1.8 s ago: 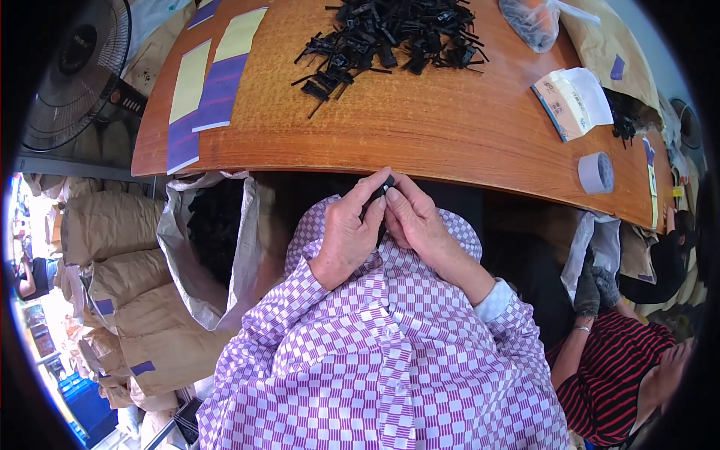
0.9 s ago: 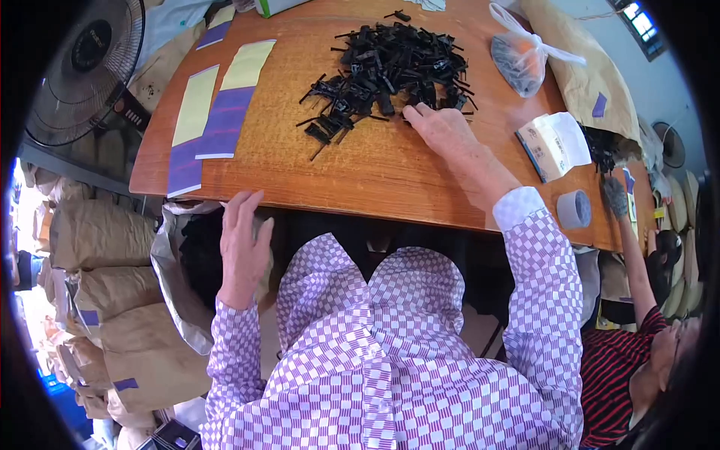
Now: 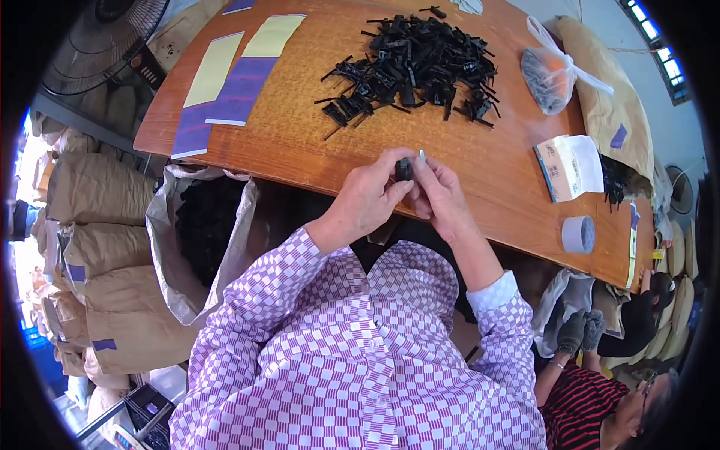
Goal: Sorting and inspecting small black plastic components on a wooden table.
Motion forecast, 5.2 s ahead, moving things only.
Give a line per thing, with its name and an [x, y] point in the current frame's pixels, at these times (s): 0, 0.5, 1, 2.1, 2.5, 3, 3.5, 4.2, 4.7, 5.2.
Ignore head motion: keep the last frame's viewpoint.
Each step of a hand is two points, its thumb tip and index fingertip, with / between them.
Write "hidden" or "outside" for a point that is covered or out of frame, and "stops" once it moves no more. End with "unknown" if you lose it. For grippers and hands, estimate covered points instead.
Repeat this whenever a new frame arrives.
small metal blade tool: [422, 156] [406, 199] [399, 186] [430, 191] [415, 198] [448, 161] [482, 137] [449, 182] [419, 222] [417, 217]
small black plastic component: [403, 170] [396, 194] [393, 184] [405, 202] [411, 196] [399, 191] [379, 220] hidden hidden hidden
small black plastic component: hidden hidden hidden hidden hidden hidden [462, 112] [407, 198] [412, 217] [412, 217]
left hand: [407, 186]/[412, 156] [401, 208]/[403, 188] [393, 191]/[399, 173] [404, 212]/[421, 185] [408, 208]/[422, 182] [400, 204]/[411, 178] [390, 187]/[400, 190] [407, 211]/[411, 187] [415, 232]/[422, 206] [409, 226]/[420, 207]
right hand: [416, 160]/[407, 174] [414, 202]/[405, 205] [400, 192]/[393, 193] [413, 198]/[403, 189] [424, 201]/[406, 187] [448, 162]/[445, 148] [472, 136]/[476, 133] [417, 230]/[419, 226] [423, 227]/[417, 227] [417, 222]/[406, 222]

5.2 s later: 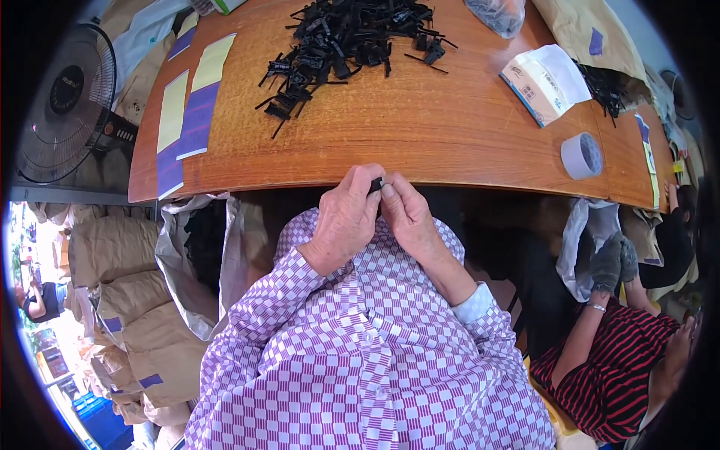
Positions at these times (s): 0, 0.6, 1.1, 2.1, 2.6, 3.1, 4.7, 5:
small metal blade tool: [382, 183] [389, 170] [389, 169] [378, 178] hidden hidden hidden [375, 195]
small black plastic component: [376, 184] [348, 178] [370, 186] [375, 177] [326, 183] hidden hidden hidden
small black plastic component: [434, 55] [434, 55] [434, 55] [434, 55] [434, 55] [431, 62] [372, 195] [351, 184]
left hand: [375, 194]/[377, 171] [335, 178]/[349, 156] [365, 197]/[374, 168] [373, 189]/[377, 159] [321, 193]/[324, 166] [199, 224]/[189, 204] [367, 205]/[375, 178] [352, 196]/[350, 168]
right hand: [384, 188]/[374, 192] [377, 177]/[369, 170] [378, 180]/[370, 182] [384, 179]/[368, 168] [370, 171]/[363, 159] [437, 81]/[445, 77] [379, 193]/[365, 185] [374, 200]/[366, 188]

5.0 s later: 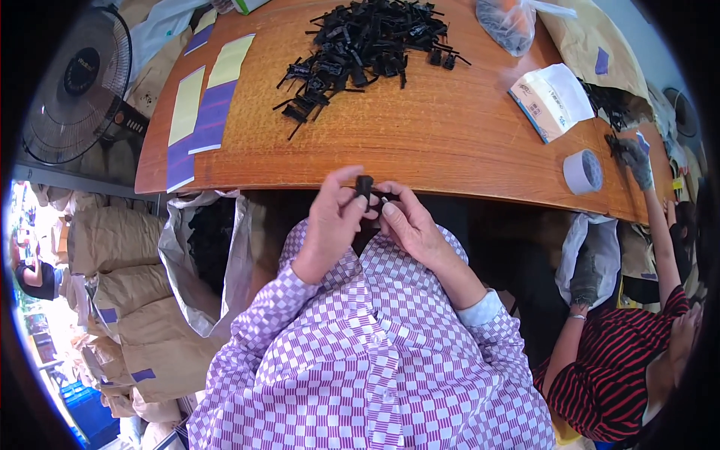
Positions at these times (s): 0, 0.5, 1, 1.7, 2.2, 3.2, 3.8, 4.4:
small metal blade tool: [385, 200] [385, 187] [386, 200] hidden hidden hidden [367, 112] [391, 203]
small black plastic component: [363, 188] [361, 206] [367, 212] [386, 208] [391, 220] hidden hidden hidden
small black plastic component: hidden hidden hidden hidden hidden [323, 99] [342, 111] [377, 194]
left hand: [362, 201]/[361, 173] [358, 210]/[367, 186] [373, 226]/[378, 197] [382, 215]/[382, 201] [393, 216]/[392, 212] [377, 221]/[380, 224] [347, 169]/[347, 154] [381, 202]/[381, 180]
right hand: [384, 205]/[376, 193] [380, 198]/[376, 196] [380, 212]/[378, 219] [394, 212]/[389, 213] [585, 245]/[574, 210] [345, 108]/[342, 94] [358, 124]/[365, 133] [391, 224]/[391, 218]

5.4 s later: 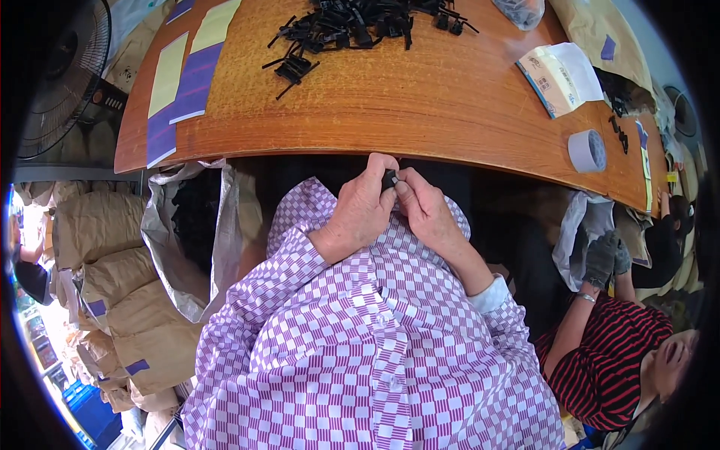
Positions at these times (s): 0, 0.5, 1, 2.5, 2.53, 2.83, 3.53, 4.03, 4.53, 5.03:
small metal blade tool: [395, 180] [409, 169] [436, 157] [329, 147] [320, 149] [338, 149] [383, 150] [372, 162] [382, 154] [392, 146]
small black plastic component: [388, 180] [373, 156] [400, 168] [323, 149] [313, 153] hidden hidden hidden hidden hidden
small black plastic component: [294, 69] [294, 69] [294, 69] [294, 69] [294, 69] [294, 69] [350, 134] [363, 160] [354, 160] [367, 167]
left hand: [393, 192]/[390, 169] [385, 170]/[383, 147] [394, 165]/[409, 147] [319, 160]/[316, 134] [309, 162]/[305, 135] [200, 201]/[187, 178] [352, 142]/[351, 111] [372, 176]/[370, 146] [356, 168]/[354, 144] [361, 166]/[377, 142]
right hand: [399, 183]/[394, 186] [409, 176]/[398, 174] [420, 164]/[412, 160] [334, 144]/[325, 140] [326, 143]/[319, 140] [326, 75]/[324, 62] [378, 162]/[375, 153] [376, 166]/[374, 166] [365, 165]/[362, 165] [388, 155]/[378, 152]

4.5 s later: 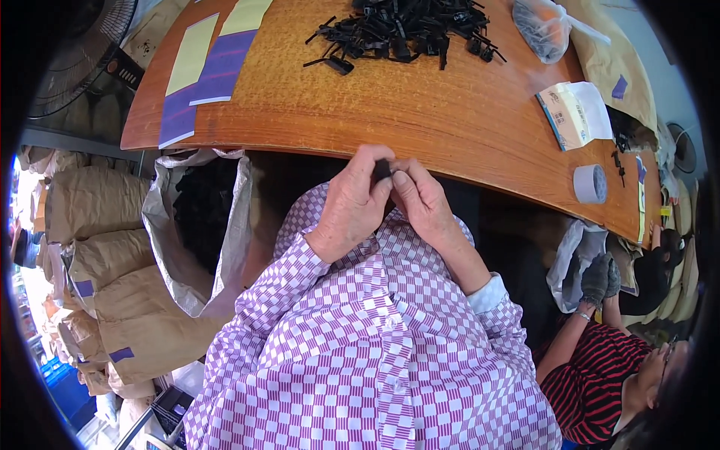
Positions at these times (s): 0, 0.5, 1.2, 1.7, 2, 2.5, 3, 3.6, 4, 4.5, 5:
small metal blade tool: [413, 168] [424, 162] [403, 173] [366, 151] [383, 136] [408, 112] [404, 138] [397, 173] [380, 164] [404, 159] [430, 156]
small black plastic component: [381, 170] [396, 178] [394, 170] [367, 152] [321, 162] [354, 175] [379, 205] [370, 198] [365, 194] [359, 189] hidden
small black plastic component: [340, 65] [340, 65] [340, 65] [340, 65] [340, 65] [388, 121] [418, 182] [389, 171] [372, 166] [384, 152] [411, 176]
left hand: [384, 177]/[387, 155] [395, 178]/[409, 156] [392, 184]/[403, 152] [360, 162]/[368, 130] [317, 150]/[324, 138] [350, 124]/[379, 133] [391, 167]/[421, 158] [399, 184]/[395, 158] [376, 177]/[372, 153] [376, 154]/[388, 129] [417, 189]/[423, 156]
right hand: [394, 176]/[389, 176] [421, 170]/[408, 165] [415, 171]/[392, 167] [370, 152]/[359, 149] [351, 84]/[359, 68] [405, 124]/[397, 112] [427, 181]/[412, 160] [405, 173]/[398, 175] [382, 169]/[381, 174] [415, 160]/[407, 153] [416, 169]/[406, 167]

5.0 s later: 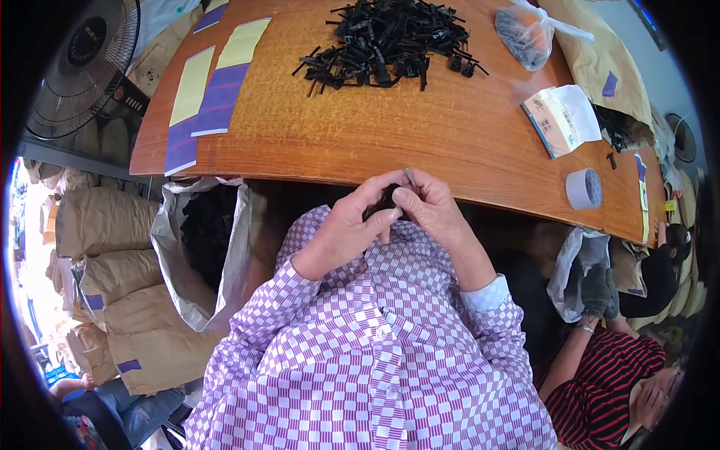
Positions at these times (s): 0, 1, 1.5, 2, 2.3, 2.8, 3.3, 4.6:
small metal blade tool: [409, 177] [338, 133] [400, 59] [419, 149] [416, 150] [374, 163] [368, 164] [355, 178]
small black plastic component: hidden hidden hidden [395, 163] [391, 165] [370, 161] [363, 166] hidden
left hand: [397, 210]/[403, 177] [254, 191]/[249, 168] [273, 178]/[247, 139] [397, 178]/[403, 140] [394, 178]/[396, 150] [371, 173]/[377, 146] [363, 176]/[363, 147] [355, 189]/[353, 164]
right hand: [396, 191]/[388, 189] [320, 142]/[321, 127] [384, 66]/[383, 74] [401, 161]/[403, 165] [407, 156]/[401, 152] [377, 166]/[366, 162] [372, 165]/[361, 161] [360, 180]/[358, 188]

